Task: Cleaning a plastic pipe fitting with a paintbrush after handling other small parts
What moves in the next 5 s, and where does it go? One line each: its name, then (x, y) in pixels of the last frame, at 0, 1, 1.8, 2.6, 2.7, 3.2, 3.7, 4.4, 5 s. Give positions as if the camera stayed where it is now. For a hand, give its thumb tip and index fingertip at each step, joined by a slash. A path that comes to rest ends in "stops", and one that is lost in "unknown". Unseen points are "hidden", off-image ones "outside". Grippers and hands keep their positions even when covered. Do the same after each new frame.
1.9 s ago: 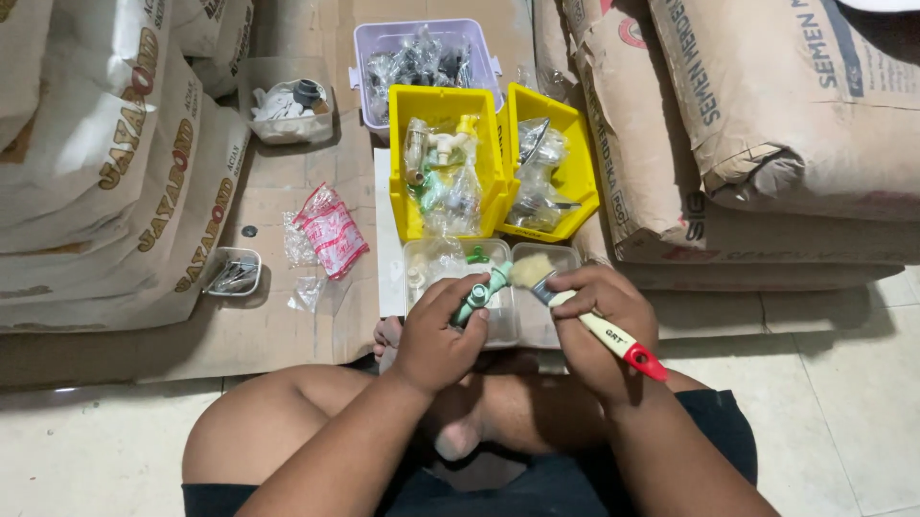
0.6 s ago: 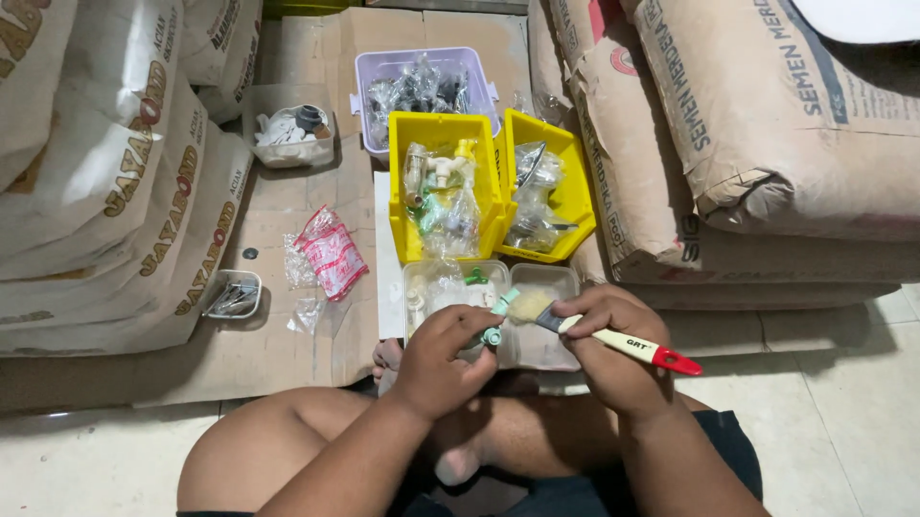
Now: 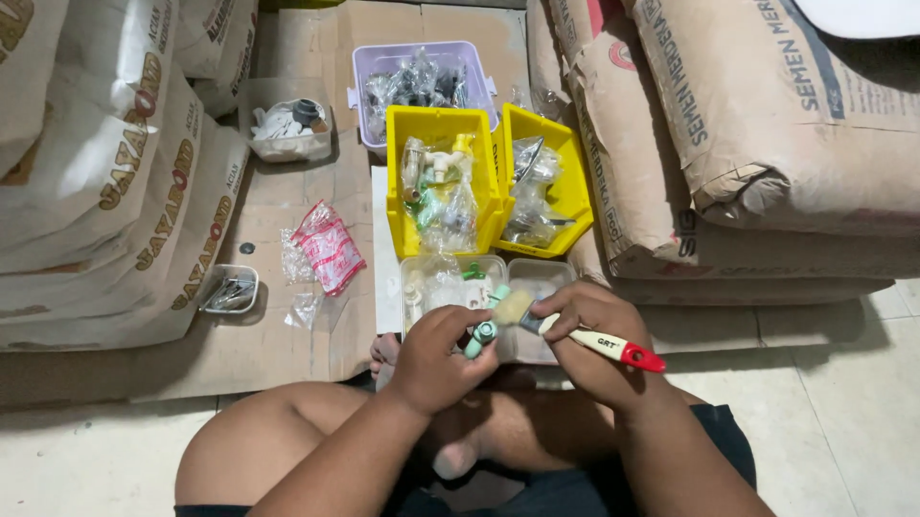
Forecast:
mint green plastic tap fitting: (486, 323) (486, 325) (479, 319) (476, 329) (470, 326) (469, 321) (463, 312) (475, 322) (470, 322)
cream paintbrush with red tip: (578, 335) (594, 317) (592, 321) (570, 325) (571, 326) (561, 338) (560, 338) (573, 325) (566, 337)
left hand: (500, 337)/(493, 313) (494, 341)/(491, 311) (480, 331)/(497, 318) (492, 335)/(484, 313) (486, 330)/(475, 314) (471, 330)/(469, 289) (480, 318)/(469, 294) (459, 310)/(465, 280) (464, 327)/(476, 296)
right hand: (550, 322)/(545, 338) (568, 302)/(564, 319) (550, 310)/(559, 326) (529, 312)/(530, 294) (531, 313)/(532, 296) (528, 320)/(518, 313) (530, 329)/(518, 326) (539, 319)/(535, 320) (528, 339)/(532, 336)

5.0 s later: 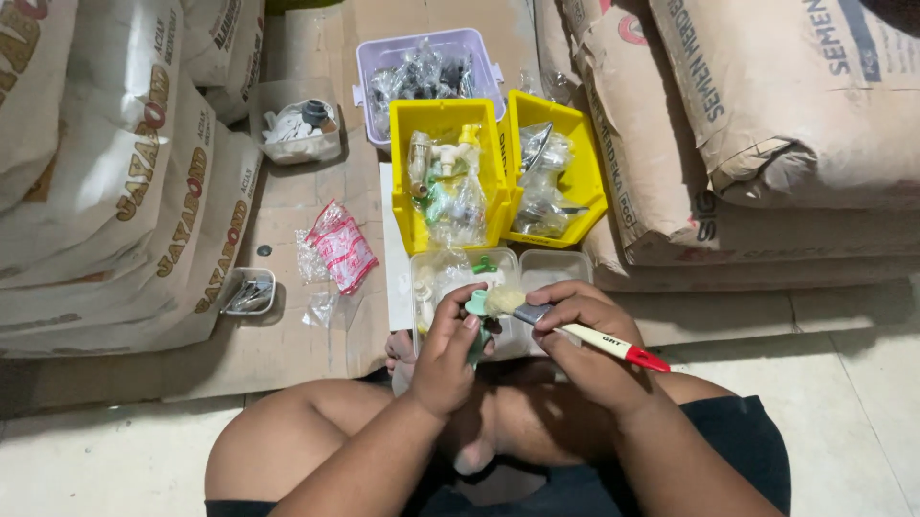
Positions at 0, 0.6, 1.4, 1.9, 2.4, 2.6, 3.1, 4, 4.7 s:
mint green plastic tap fitting: (479, 316) (488, 308) (499, 313) (505, 309) (507, 316) (497, 304) (507, 320) (509, 309) (511, 318)
cream paintbrush with red tip: (575, 330) (604, 312) (604, 329) (615, 341) (612, 335) (621, 338) (612, 334) stops
left hand: (471, 322)/(485, 290) (472, 304)/(486, 272) (508, 317)/(491, 291) (496, 308)/(495, 289) (482, 304)/(487, 288) (501, 308)/(487, 287) (490, 307)/(498, 292) (500, 294)/(510, 271) (493, 292)/(498, 272)
right hand: (537, 333)/(540, 329) (560, 326)/(567, 318) (555, 330)/(558, 304) (552, 321)/(556, 304) (556, 312)/(553, 294) (559, 319)/(561, 286) (564, 310)/(565, 289) (556, 318)/(560, 293) (551, 317)/(556, 295)

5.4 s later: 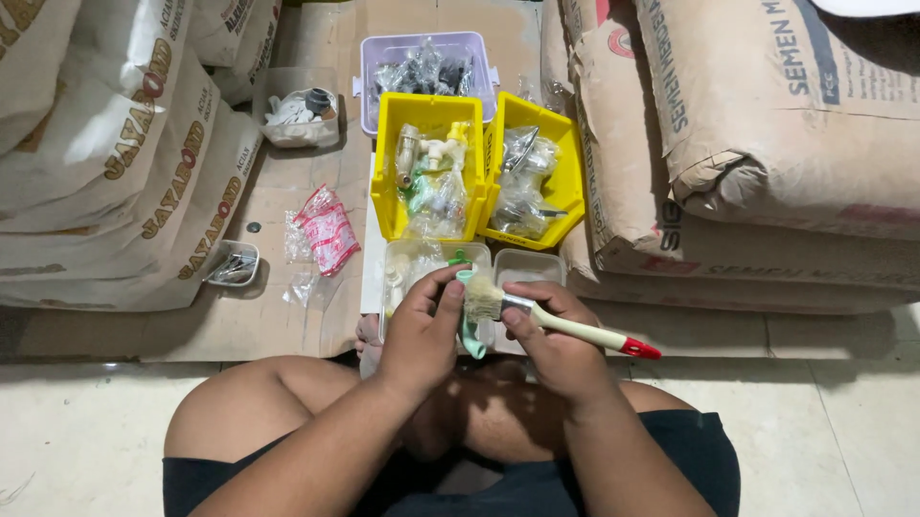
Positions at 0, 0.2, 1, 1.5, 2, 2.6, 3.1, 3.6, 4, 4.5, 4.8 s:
mint green plastic tap fitting: (469, 313) (461, 312) (461, 303) (461, 297) (464, 296) (464, 308) (463, 305) (462, 298) (459, 285) (467, 292) (473, 300)
cream paintbrush with red tip: (558, 323) (564, 324) (561, 325) (557, 322) (566, 329) (558, 333) (549, 346) (558, 327) (567, 321) (585, 332) (590, 322)
left hand: (453, 282)/(462, 263) (437, 276)/(456, 262) (446, 280)/(459, 271) (452, 281)/(460, 275) (456, 279)/(463, 271) (440, 277)/(460, 265) (453, 287)/(453, 277) (446, 286)/(456, 272) (471, 286)/(467, 257) (473, 288)/(465, 260) (460, 281)/(461, 251)
right hand: (508, 305)/(512, 282) (514, 300)/(519, 278) (507, 307)/(512, 287) (508, 301)/(510, 281) (514, 302)/(516, 282) (502, 305)/(512, 281) (491, 322)/(497, 296) (510, 301)/(513, 279) (519, 295)/(526, 274) (531, 307)/(536, 281) (539, 297)/(543, 275)

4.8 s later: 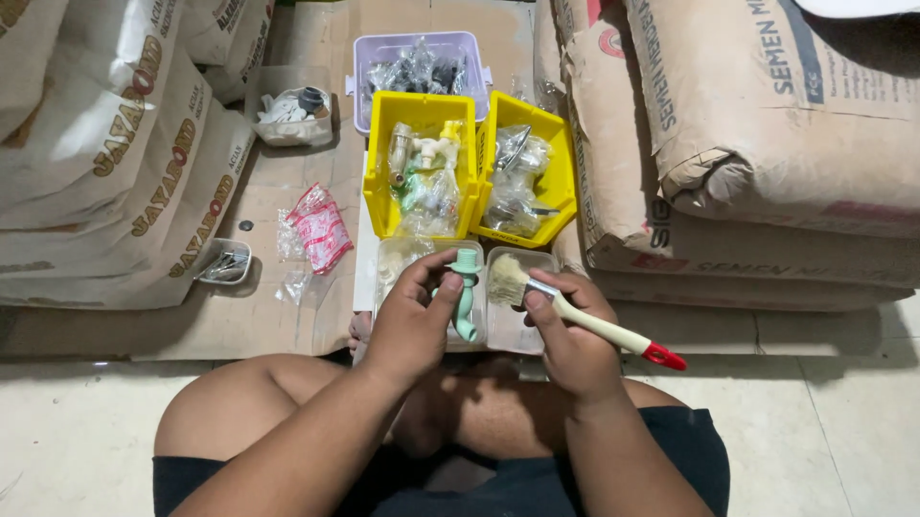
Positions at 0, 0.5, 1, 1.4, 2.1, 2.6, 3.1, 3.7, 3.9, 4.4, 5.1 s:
mint green plastic tap fitting: (466, 296) (456, 278) (465, 283) (463, 288) (465, 287) (462, 289) (457, 293) (460, 285) (463, 282) (455, 276) (464, 281)
cream paintbrush with red tip: (581, 319) (561, 326) (555, 319) (558, 321) (555, 314) (579, 323) (552, 331) (547, 321) (541, 319) (550, 319) (559, 320)
left hand: (453, 276)/(454, 247) (463, 274)/(449, 261) (455, 274)/(461, 264) (449, 269)/(461, 266) (454, 268)/(457, 254) (474, 288)/(459, 259) (489, 309)/(465, 260) (460, 279)/(458, 249) (457, 278)/(456, 252) (465, 281)/(454, 255) (471, 282)/(469, 250)
right hand: (530, 294)/(535, 272) (511, 300)/(517, 276) (507, 292)/(513, 272) (507, 292)/(510, 275) (501, 292)/(506, 275) (538, 286)/(540, 267) (502, 305)/(510, 280) (503, 296)/(513, 267) (499, 292)/(508, 267) (511, 292)/(521, 268) (522, 292)/(533, 267)

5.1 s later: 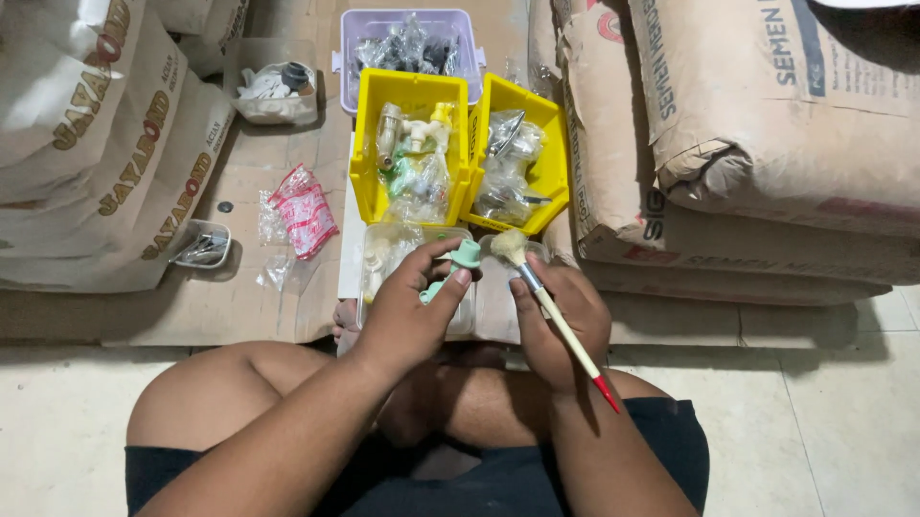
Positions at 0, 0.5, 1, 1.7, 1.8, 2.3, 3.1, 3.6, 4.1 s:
left hand: (462, 272)/(460, 238) (458, 270)/(456, 236) (455, 266)/(456, 228) (458, 270)/(441, 248) (453, 268)/(443, 254) (467, 277)/(460, 257) (455, 258)/(452, 241) (461, 269)/(460, 249) (451, 264)/(457, 249)
right hand: (515, 283)/(527, 257) (493, 283)/(504, 257) (509, 280)/(518, 256) (505, 281)/(510, 259) (504, 293)/(511, 268) (500, 287)/(507, 265) (513, 277)/(520, 252) stops

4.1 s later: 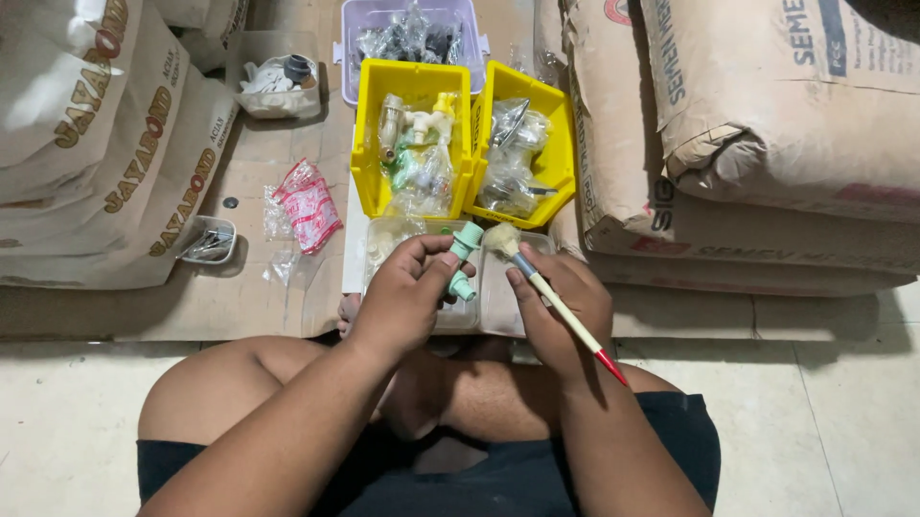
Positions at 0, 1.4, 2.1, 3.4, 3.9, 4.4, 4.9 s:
mint green plastic tap fitting: (460, 258) (461, 257) (449, 250) (457, 251) (456, 253) (455, 255) (470, 243)
cream paintbrush with red tip: (553, 300) (573, 303) (577, 320) (576, 285) (574, 298) (583, 295) (558, 306)
left hand: (452, 258)/(458, 242) (448, 247)/(456, 244) (471, 270)/(455, 226) (466, 271)/(475, 228) (468, 275)/(475, 235) (477, 272)/(470, 231) (454, 254)/(467, 242)
right hand: (512, 268)/(521, 244) (523, 267)/(533, 242) (523, 286)/(532, 258) (520, 266)/(528, 269) (506, 277)/(519, 281) (524, 264)/(535, 264) (495, 284)/(506, 269)

